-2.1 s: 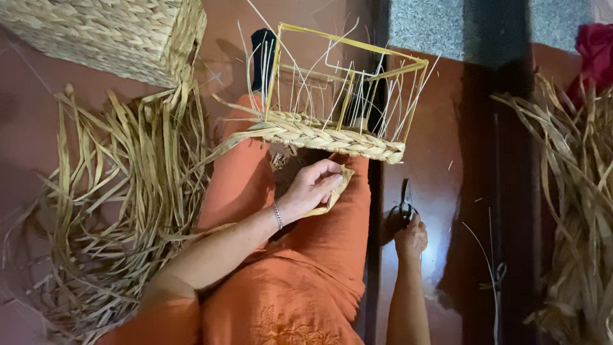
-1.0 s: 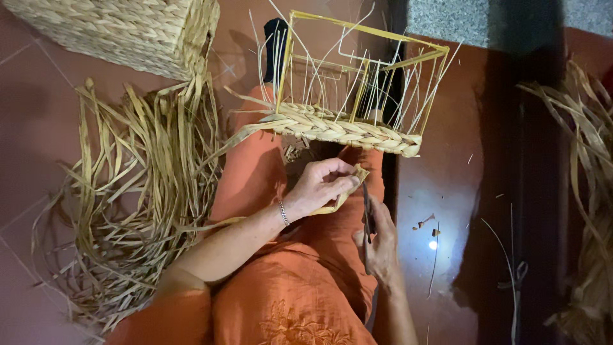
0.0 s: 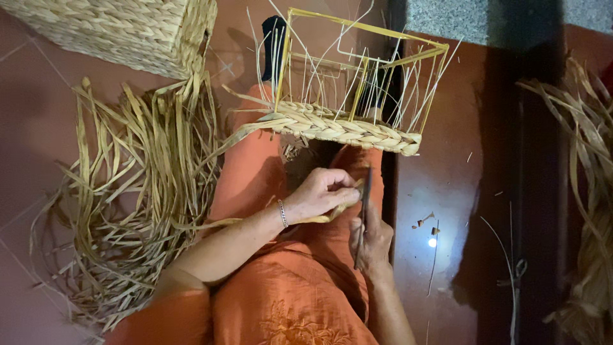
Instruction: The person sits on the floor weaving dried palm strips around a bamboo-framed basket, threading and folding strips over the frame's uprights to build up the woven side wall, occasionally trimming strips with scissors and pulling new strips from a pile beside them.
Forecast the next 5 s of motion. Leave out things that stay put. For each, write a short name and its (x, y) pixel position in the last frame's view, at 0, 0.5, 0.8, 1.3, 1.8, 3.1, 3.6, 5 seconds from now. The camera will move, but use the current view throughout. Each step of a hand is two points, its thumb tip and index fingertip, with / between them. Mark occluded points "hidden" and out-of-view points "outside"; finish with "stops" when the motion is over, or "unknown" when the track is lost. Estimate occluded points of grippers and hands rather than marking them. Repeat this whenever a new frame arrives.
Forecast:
black scissors: (364, 213) (406, 210) (441, 225) (450, 228) (373, 207) (442, 238) (441, 241) (440, 247)
long dried palm strip: (308, 219) (305, 210) (340, 190) (304, 190) (306, 166) (224, 187) (243, 207) (309, 180)
left hand: (357, 197)/(355, 199) (354, 254)/(358, 246) (269, 178)/(287, 173) (170, 112)/(184, 100) (302, 169)/(309, 165) outside (292, 244)/(299, 215) (274, 202)/(276, 212)
right hand: (355, 211)/(364, 188) (387, 202)/(393, 200) (426, 211)/(428, 221) (433, 225)/(434, 225) (362, 224)/(364, 208) (431, 238)/(452, 232) (436, 233)/(447, 233) (376, 138)/(375, 141)

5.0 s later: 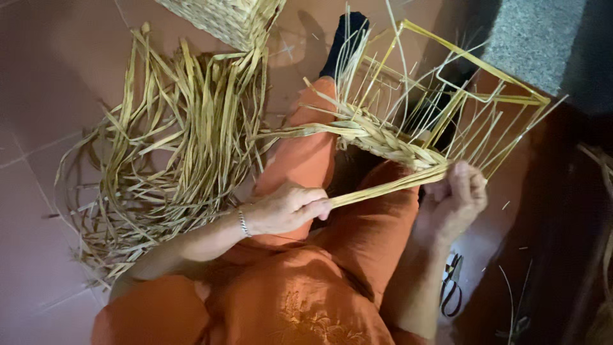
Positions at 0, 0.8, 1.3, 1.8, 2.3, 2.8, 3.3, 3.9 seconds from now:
long dried palm strip: (369, 193) (382, 182) (371, 175) (342, 165) (296, 111) (283, 96) (285, 96) (271, 98)
left hand: (329, 206)/(324, 214) (358, 192)/(369, 176) (370, 182)/(367, 173) (316, 172)/(314, 171) (319, 109)/(319, 107) (348, 114)/(345, 110) (345, 124)/(347, 120) (335, 124)/(330, 120)
right hand: (452, 171)/(450, 174) (438, 187)/(436, 176) (400, 172)/(394, 172) (401, 154)/(400, 153) (378, 134)/(381, 124) (366, 129)/(371, 114) (368, 113)/(372, 98) (363, 120)/(369, 105)

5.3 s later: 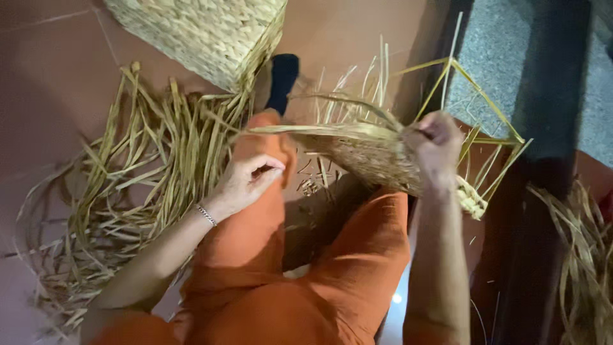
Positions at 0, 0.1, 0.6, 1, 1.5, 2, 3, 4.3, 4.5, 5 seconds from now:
partly woven basket frame: (407, 144) (411, 139) (360, 139) (341, 159) stops
left hand: (277, 173)/(279, 169) (282, 168)/(284, 160) (267, 119)/(251, 103) (259, 154)/(249, 134) (345, 215)/(349, 213) (383, 215)/(382, 213) (389, 238)/(392, 210) (359, 239)/(350, 236) (359, 215)/(355, 215) (385, 213)/(393, 210)
right hand: (412, 135)/(419, 130) (428, 128)/(439, 124) (447, 189)/(458, 180) (399, 211)/(403, 201) (399, 216)/(402, 206) (395, 211)/(393, 209) (390, 211)/(392, 205) (393, 209)/(392, 206) (393, 215)/(390, 206) (390, 214)/(391, 204)

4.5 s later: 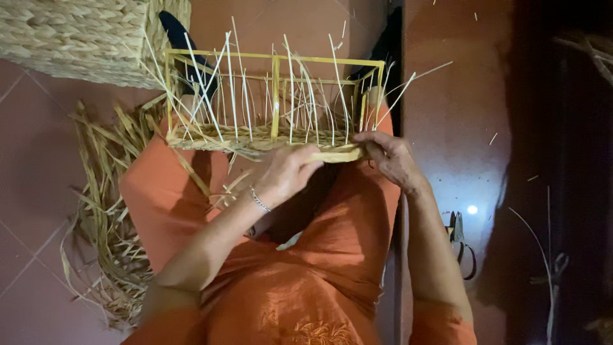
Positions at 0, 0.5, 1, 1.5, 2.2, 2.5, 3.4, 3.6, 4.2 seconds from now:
left hand: (321, 162)/(317, 164) (333, 152)/(340, 145) (339, 139)/(343, 128) (327, 129)/(335, 139) (311, 148)/(316, 131) (310, 157)/(314, 150) (315, 159)/(313, 156) (308, 145)/(306, 148) (328, 165)/(334, 156)
right hand: (364, 146)/(356, 137) (360, 146)/(358, 133) (359, 144)/(359, 137) (357, 141)/(357, 136) (350, 145)/(350, 137) (355, 137)/(357, 137) (348, 144)/(341, 131) (349, 162)/(339, 138) (349, 141)/(349, 134)

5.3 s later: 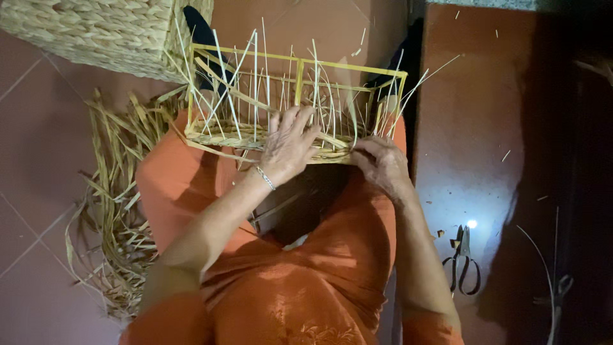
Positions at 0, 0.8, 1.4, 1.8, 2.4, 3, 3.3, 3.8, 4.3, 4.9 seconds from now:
partly woven basket frame: (295, 108) (304, 103) (322, 93) (323, 94) (299, 91) (295, 106) stops
dried palm strip with a wide end: hidden hidden hidden hidden hidden (267, 203) (273, 211) (258, 240) (269, 235) (259, 238)
left hand: (315, 152)/(315, 132) (265, 154)/(257, 157) (131, 153)/(138, 152) (152, 131)/(146, 123) (133, 131)/(133, 134) (242, 220)/(235, 216) (304, 207)/(302, 182) (356, 201)/(355, 195) (356, 203)/(354, 199) (355, 194)/(355, 192)
right hand: (353, 154)/(353, 147) (368, 136)/(370, 134) (382, 128)/(382, 130) (376, 128)/(378, 130) (355, 139)/(363, 139) (334, 168)/(325, 155) (324, 198)/(315, 185) (452, 246)/(459, 242) (452, 273)/(471, 266) (447, 256)/(472, 257)

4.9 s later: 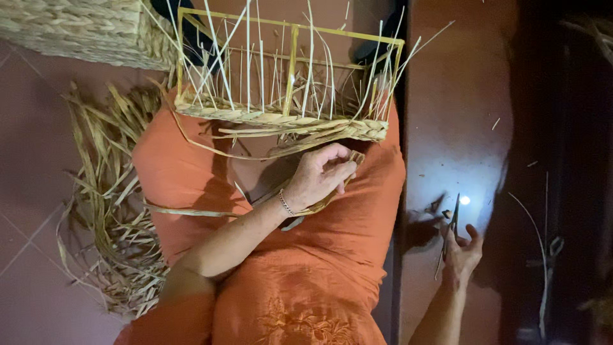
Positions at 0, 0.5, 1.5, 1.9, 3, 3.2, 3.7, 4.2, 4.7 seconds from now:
black scissors: (452, 230) (362, 205) (347, 202) (374, 196) (408, 194) (376, 197) (353, 164) (348, 159) (349, 154)
dried palm strip with a wide end: (259, 217) (253, 218) (265, 234) (259, 210) (262, 206) (270, 158) (281, 175) (264, 187) (259, 191)
left hand: (352, 166)/(352, 165) (347, 167)/(349, 162) (336, 183)/(335, 187) (347, 197)/(350, 168) (233, 147)/(244, 139) (261, 168)/(263, 153) (261, 195)/(266, 179) (241, 209)/(246, 195) (235, 213)/(241, 200)
right hand: (444, 227)/(469, 227) (347, 224)/(370, 180) (328, 211)/(346, 179) (356, 196)/(365, 186) (395, 198)/(406, 183) (364, 208)/(374, 183) (366, 173)/(344, 152) (367, 153)/(338, 145) (366, 145)/(339, 141)

